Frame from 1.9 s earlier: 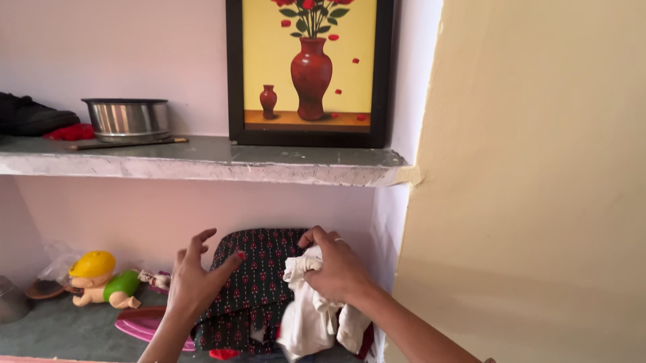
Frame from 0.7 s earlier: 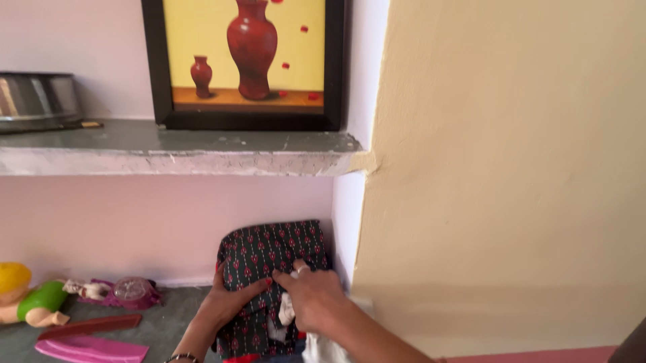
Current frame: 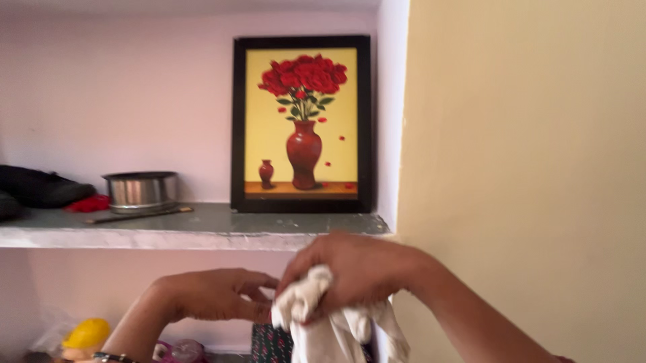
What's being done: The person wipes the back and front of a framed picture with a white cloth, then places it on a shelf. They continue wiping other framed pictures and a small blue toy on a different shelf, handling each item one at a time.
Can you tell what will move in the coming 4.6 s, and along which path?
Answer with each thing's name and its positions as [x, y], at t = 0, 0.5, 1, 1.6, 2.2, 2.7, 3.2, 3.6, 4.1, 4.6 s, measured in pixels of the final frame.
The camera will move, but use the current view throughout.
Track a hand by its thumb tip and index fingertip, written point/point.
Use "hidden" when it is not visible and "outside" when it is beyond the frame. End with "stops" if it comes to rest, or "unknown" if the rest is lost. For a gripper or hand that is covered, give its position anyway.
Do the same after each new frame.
white cloth: [328, 323] [222, 218] [183, 187] [163, 213] [296, 76] [296, 182] [278, 143] [267, 83] [278, 76] [259, 171]
left hand: [274, 322]/[278, 293] [163, 215]/[169, 197] [95, 186]/[106, 165] [119, 189]/[128, 176] [229, 180]/[220, 160] [230, 190]/[222, 174] [231, 183]/[227, 171] [228, 182]/[225, 168] [220, 182]/[218, 169] [227, 180]/[222, 170]
right hand: [314, 322]/[288, 292] [235, 243]/[250, 196] [194, 186]/[176, 167] [183, 235]/[155, 217] [265, 86]/[278, 56] [317, 193]/[290, 187] [298, 130]/[279, 117] [287, 66]/[270, 48] [288, 95]/[281, 40] [295, 179]/[262, 149]

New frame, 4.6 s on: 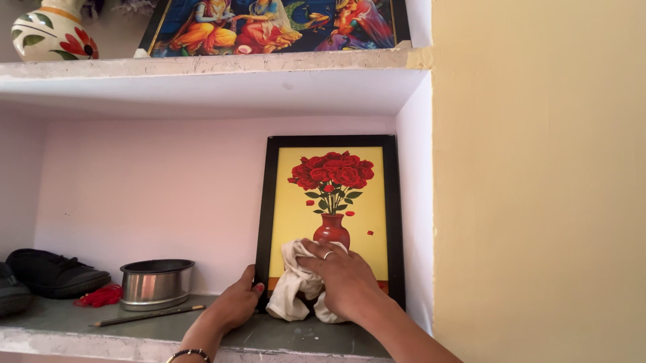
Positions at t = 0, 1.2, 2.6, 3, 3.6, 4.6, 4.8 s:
white cloth: [298, 284] [326, 329] hidden hidden hidden hidden hidden
right hand: [336, 294]/[302, 259] [363, 342]/[330, 330] unknown

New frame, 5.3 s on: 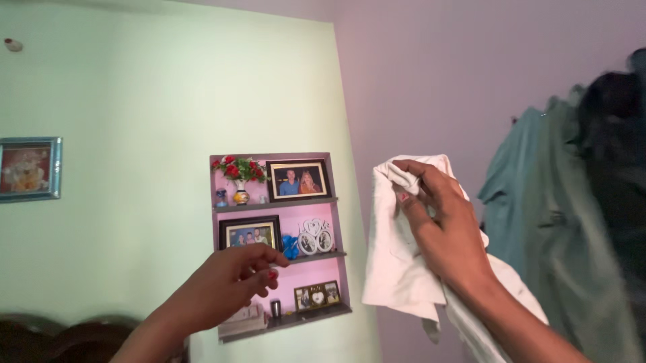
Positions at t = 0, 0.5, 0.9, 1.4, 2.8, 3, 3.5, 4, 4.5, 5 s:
white cloth: [414, 242] [371, 221] [362, 223] [342, 226] [312, 230] [318, 230] [306, 224] [314, 226] [292, 240] [304, 247]
left hand: [273, 278]/[283, 271] [270, 248]/[283, 237] [298, 233]/[302, 231] [306, 233]/[307, 231] [296, 222]/[297, 210] [290, 219]/[291, 207] [292, 214]/[292, 203] [300, 213]/[296, 204] [296, 228]/[294, 215] [295, 247]/[296, 239]
right hand: [404, 197]/[399, 167] [375, 202]/[374, 184] [362, 210]/[366, 195] [342, 220]/[345, 208] [304, 240]/[299, 227] [316, 224]/[315, 209] [300, 228]/[298, 213] [300, 222]/[306, 209] [280, 252]/[278, 240] [300, 253]/[297, 252]

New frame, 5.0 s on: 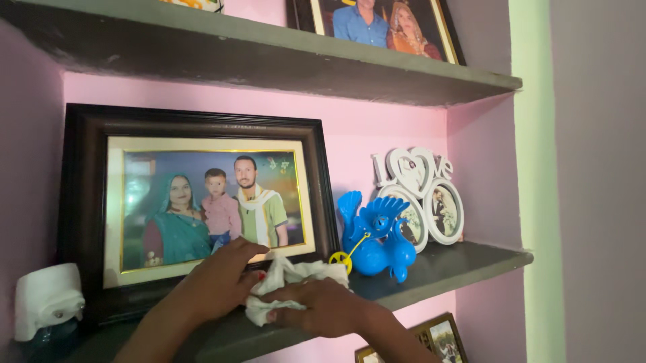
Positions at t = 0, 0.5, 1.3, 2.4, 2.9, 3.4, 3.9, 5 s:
white cloth: [288, 285] [255, 318] [609, 301] outside outside outside outside outside
blue toy bird with yellow wheels: [376, 240] [376, 240] [500, 287] outside outside outside outside outside
left hand: [257, 277]/[264, 248] [267, 279]/[271, 249] [490, 304]/[487, 258] outside outside outside outside outside
right hand: [269, 318]/[260, 299] [290, 335]/[278, 315] [622, 265]/[610, 247] outside outside outside outside outside

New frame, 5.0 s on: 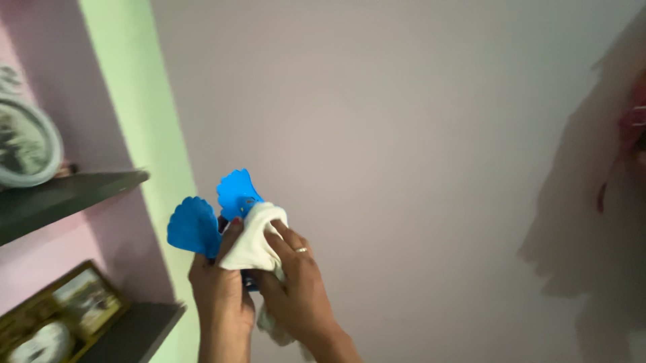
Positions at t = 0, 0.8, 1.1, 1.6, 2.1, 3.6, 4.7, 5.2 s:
white cloth: [257, 247] [349, 256] [366, 231] [333, 180] [352, 263] [376, 190] [149, 180] outside
blue toy bird with yellow wheels: [227, 222] [311, 276] [307, 260] [246, 228] [294, 244] [275, 168] outside outside
left hand: [236, 227]/[231, 219] [312, 248]/[306, 252] [270, 217]/[289, 229] [233, 190]/[255, 202] [263, 211]/[263, 218] [304, 208]/[275, 120] outside outside
right hand: [263, 263]/[264, 230] [360, 260]/[355, 232] [348, 198]/[346, 202] [314, 133]/[309, 144] [311, 259]/[335, 230] [378, 136]/[362, 153] [127, 130]/[101, 103] outside

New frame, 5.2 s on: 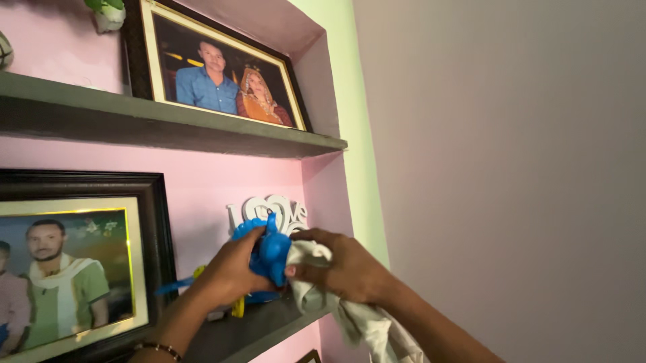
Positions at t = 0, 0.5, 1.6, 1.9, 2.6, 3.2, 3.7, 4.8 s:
white cloth: [338, 302] [276, 316] [287, 322] [302, 318] [265, 314] [251, 314] [287, 311] outside
blue toy bird with yellow wheels: [262, 257] [216, 286] [226, 297] [227, 306] [206, 291] [201, 296] [200, 302] [73, 302]
left hand: [277, 293]/[265, 227] [232, 316]/[223, 257] [231, 297]/[237, 264] [228, 308]/[231, 257] [220, 324]/[220, 271] [207, 320]/[213, 275] [202, 298]/[212, 260] outside
right hand: [283, 272]/[292, 237] [255, 300]/[241, 272] [269, 302]/[258, 280] [287, 295]/[277, 279] [244, 299]/[247, 273] [241, 305]/[238, 282] [266, 290]/[270, 281] outside/[292, 362]

